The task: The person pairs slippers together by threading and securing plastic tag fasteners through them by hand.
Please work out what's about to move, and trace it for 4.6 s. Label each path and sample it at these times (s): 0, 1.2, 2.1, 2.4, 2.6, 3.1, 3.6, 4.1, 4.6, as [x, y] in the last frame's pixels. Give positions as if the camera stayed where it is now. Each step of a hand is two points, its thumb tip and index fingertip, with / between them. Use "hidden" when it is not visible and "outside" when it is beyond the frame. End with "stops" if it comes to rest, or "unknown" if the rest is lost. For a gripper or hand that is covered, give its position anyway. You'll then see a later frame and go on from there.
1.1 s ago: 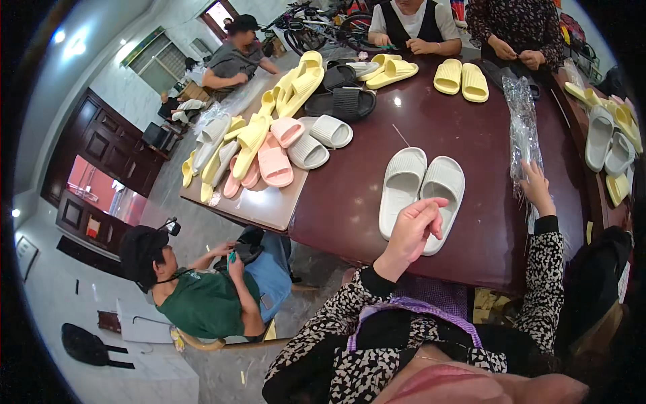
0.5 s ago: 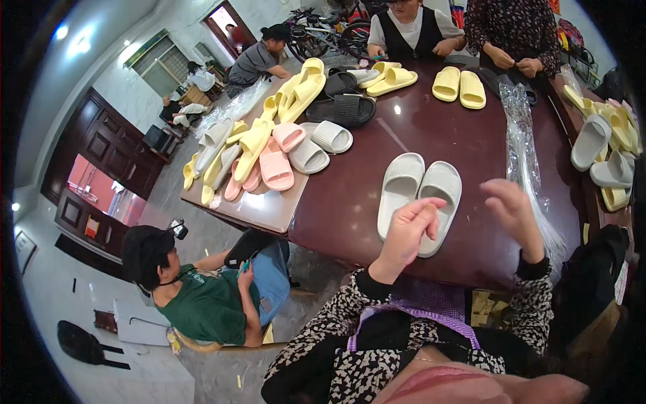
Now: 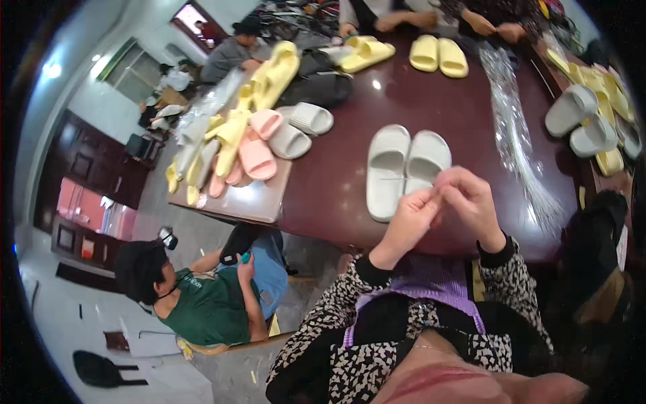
thin clear plastic tag fastener: [428, 185] [423, 241] [421, 190] [426, 176] [435, 159] [425, 144] [398, 136] [407, 132] [420, 131]
left hand: [438, 196]/[448, 197] [408, 245]/[408, 240] [406, 204]/[404, 202] [403, 188]/[400, 188] [407, 182]/[404, 182] [405, 177]/[401, 174] [409, 169]/[406, 166] [408, 171]/[407, 165] [402, 143]/[401, 134]
right hand: [444, 186]/[441, 184] [436, 218]/[436, 223] [435, 187]/[432, 190] [445, 171]/[443, 177] [454, 141]/[457, 147] [438, 127]/[439, 127] [398, 131]/[398, 131] [406, 121]/[407, 123] [421, 132]/[417, 134]

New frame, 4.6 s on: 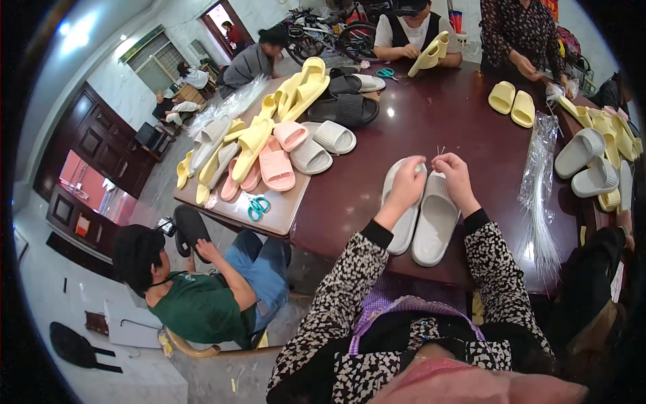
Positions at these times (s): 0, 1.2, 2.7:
left hand: [421, 168]/[421, 160] [433, 161]/[433, 163] [436, 168]/[435, 170]
right hand: [438, 161]/[434, 162] [439, 171]/[436, 168] [440, 174]/[438, 176]

